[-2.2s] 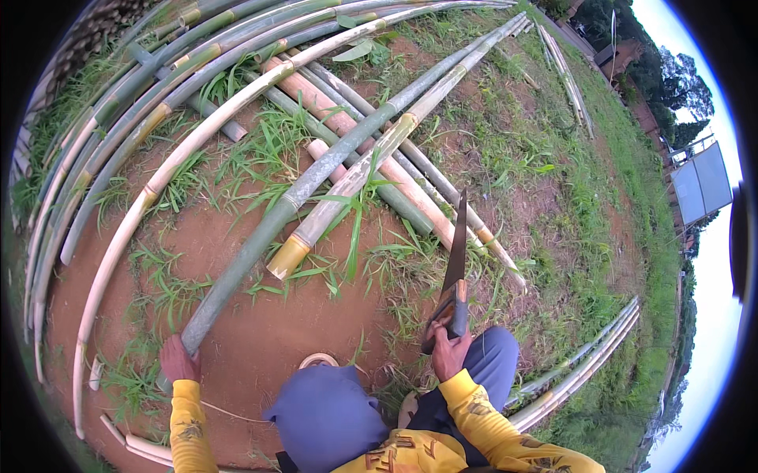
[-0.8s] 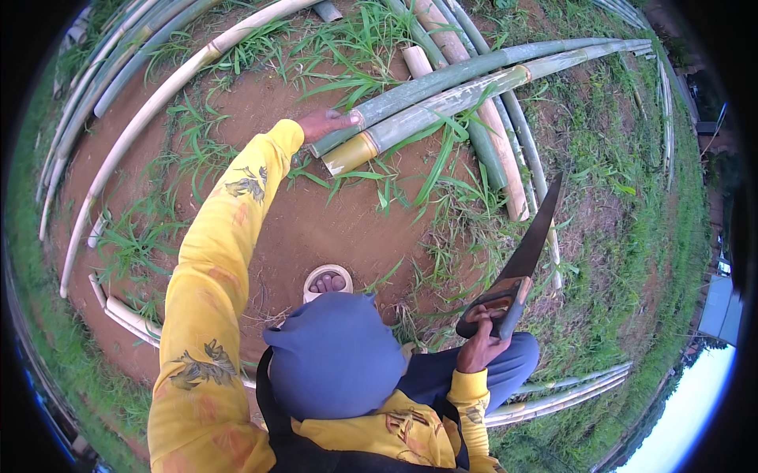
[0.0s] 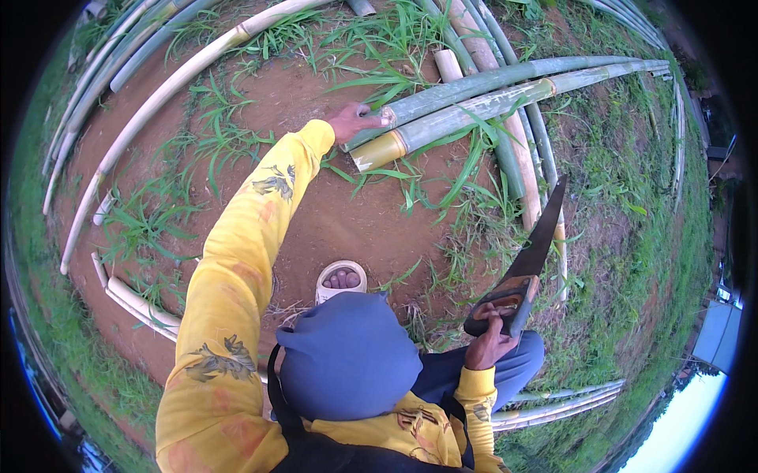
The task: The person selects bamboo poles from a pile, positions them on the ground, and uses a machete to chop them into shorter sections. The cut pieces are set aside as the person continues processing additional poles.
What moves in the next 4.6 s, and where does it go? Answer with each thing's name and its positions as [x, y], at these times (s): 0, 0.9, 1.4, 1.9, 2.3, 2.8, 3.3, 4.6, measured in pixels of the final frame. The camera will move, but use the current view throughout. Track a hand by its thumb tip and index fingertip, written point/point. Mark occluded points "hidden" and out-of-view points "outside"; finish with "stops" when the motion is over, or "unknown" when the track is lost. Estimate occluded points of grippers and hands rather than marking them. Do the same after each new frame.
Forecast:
hand saw with dark handle: [525, 270] [546, 278] [572, 462] [584, 451] [590, 445] hidden hidden hidden
slender grey-green bamboo pole: [491, 79] [523, 75] [550, 55] stops
left hand: [388, 123]/[368, 113] [375, 126]/[358, 109] [222, 351]/[218, 347] [533, 262]/[473, 274] [580, 283]/[563, 276] [621, 273]/[613, 266] [650, 213]/[646, 214] [688, 135]/[687, 136]
right hand: [496, 313]/[498, 313] [517, 325]/[522, 322] outside outside [574, 465]/[572, 464] [601, 426]/[594, 432] [644, 348]/[636, 357] [689, 238]/[687, 247]

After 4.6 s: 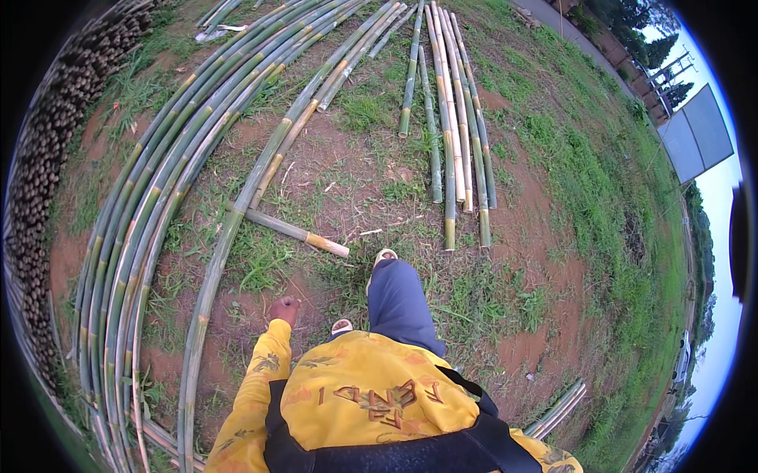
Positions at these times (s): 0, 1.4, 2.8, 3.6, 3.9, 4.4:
hand saw with dark handle: hidden [352, 57] [325, 78] [334, 84] stops
left hand: [299, 301]/[299, 306] [383, 137]/[378, 146] [312, 103]/[298, 103] [315, 106]/[302, 106] stops
right hand: [446, 374]/[452, 379] [361, 65]/[361, 63] [341, 70]/[341, 68] [349, 75]/[348, 74] stops

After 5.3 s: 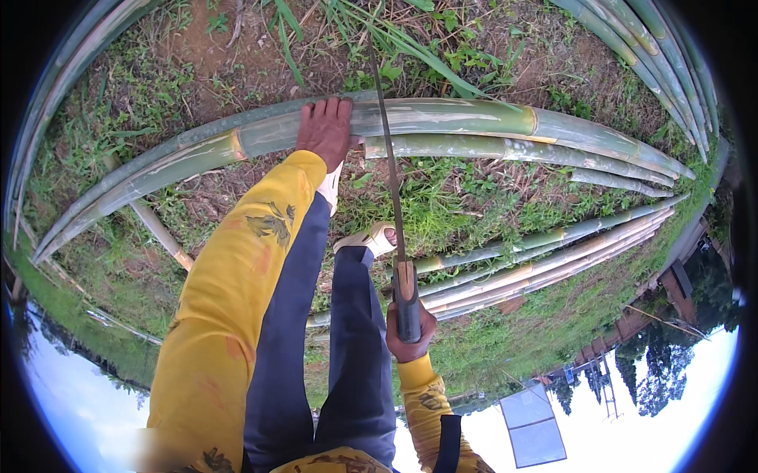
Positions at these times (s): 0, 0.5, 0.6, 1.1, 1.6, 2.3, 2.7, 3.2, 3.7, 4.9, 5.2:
hand saw with dark handle: [398, 225] [394, 184] [397, 201] [394, 162] [392, 161] [392, 164] [393, 218] [400, 199] [395, 195] [394, 179] [402, 148]
thick mottled green and tan bamboo pole: [361, 119] [361, 119] [361, 119] [361, 119] [361, 119] [356, 102] [355, 98] [358, 99] [358, 97] [353, 98] [366, 97]
left hand: [360, 138]/[347, 98] [361, 138]/[349, 99] [360, 139]/[347, 100] [353, 215]/[364, 170] [335, 413]/[336, 394] [327, 127]/[318, 88] [326, 118]/[311, 91] [328, 117]/[317, 94] [327, 117]/[315, 92] [324, 116]/[313, 88] [335, 115]/[325, 86]
right hand: [390, 304]/[394, 299] [384, 275]/[388, 264] [387, 290]/[391, 280] [392, 249]/[394, 242] [385, 237]/[390, 230] [382, 228]/[386, 222] [382, 274]/[385, 268] [392, 260]/[395, 255] [385, 253]/[388, 247] [387, 241]/[390, 238] [389, 211]/[393, 207]

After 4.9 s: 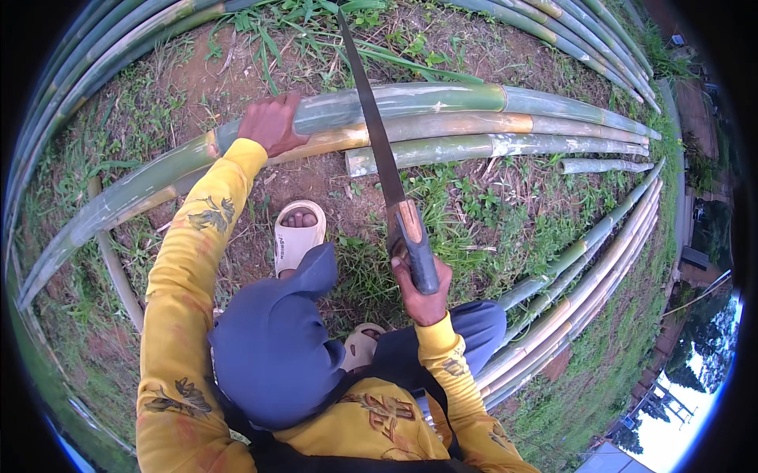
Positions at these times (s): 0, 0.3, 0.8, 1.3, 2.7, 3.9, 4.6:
hand saw with dark handle: [387, 171] [387, 126] [377, 124] [391, 177] [395, 204] [398, 207] [398, 170]
thick mottled green and tan bamboo pole: [332, 110] [343, 110] [335, 110] [334, 111] [337, 119] [337, 126] [340, 128]
left hand: [304, 132]/[293, 102] [315, 133]/[304, 101] [303, 134]/[295, 101] [305, 134]/[294, 104] [309, 139]/[294, 111] [304, 153]/[295, 120] [308, 153]/[301, 121]
right hand: [396, 263]/[399, 258] [390, 218]/[394, 212] [384, 218]/[390, 220] [396, 265]/[401, 262] [399, 293]/[406, 279] [403, 295]/[407, 290] [409, 255]/[411, 248]

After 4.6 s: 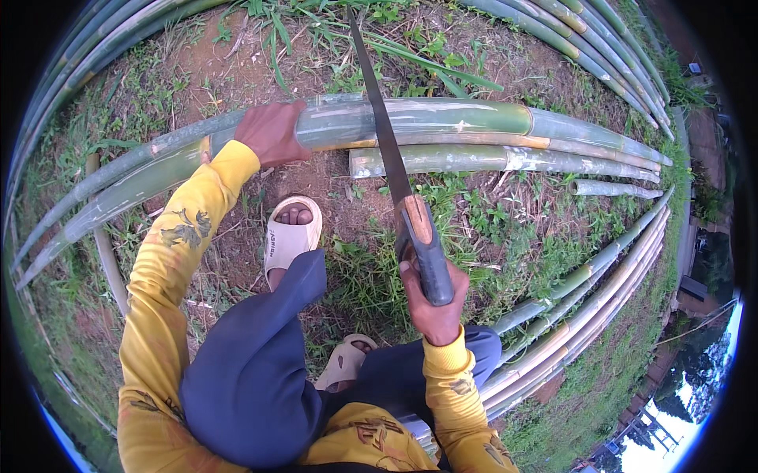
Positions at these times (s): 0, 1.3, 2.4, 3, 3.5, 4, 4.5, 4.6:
hand saw with dark handle: [396, 171] [413, 223] [400, 174] [525, 350] [518, 307] [456, 177] [437, 127] [460, 227]
thick mottled green and tan bamboo pole: [338, 124] [334, 124] [347, 161] [343, 121] [352, 126] [362, 122] [363, 119] [356, 119]
left hand: [302, 149]/[297, 114] [296, 153]/[294, 113] [312, 193]/[312, 158] [299, 158]/[301, 113] [310, 167]/[306, 119] [316, 151]/[317, 125] [311, 134]/[313, 122] [309, 140]/[311, 127]
right hand: [402, 266]/[405, 259] [428, 312]/[435, 301] [429, 305]/[431, 291] outside outside/[555, 450] [497, 340]/[499, 321] [463, 276]/[471, 274] [494, 386]/[500, 367]

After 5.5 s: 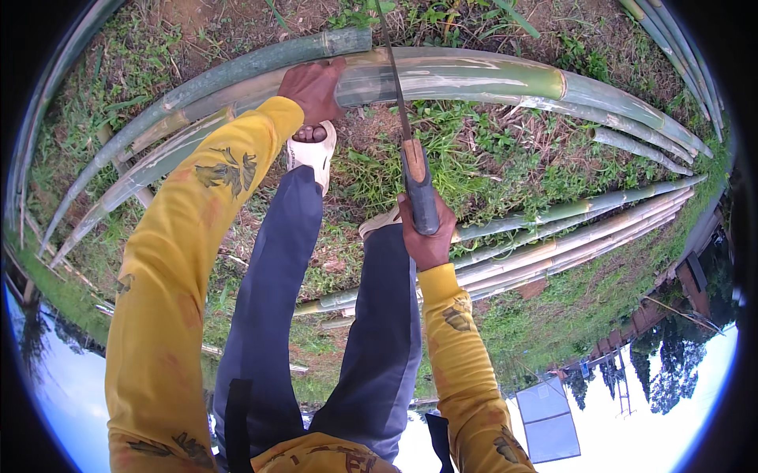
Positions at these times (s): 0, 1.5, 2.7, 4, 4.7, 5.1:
hand saw with dark handle: [405, 124] [406, 120] [399, 95] [406, 233] [394, 106] [406, 127]
left hand: [335, 109]/[335, 67] [349, 116]/[341, 77] [354, 105]/[347, 73] [344, 111]/[330, 75] [347, 107]/[338, 70] [346, 121]/[336, 92]
right hand: [402, 198]/[406, 192] [401, 213]/[402, 202] [392, 164]/[400, 155] [397, 290]/[403, 278] [388, 180]/[394, 171] [391, 217]/[399, 207]

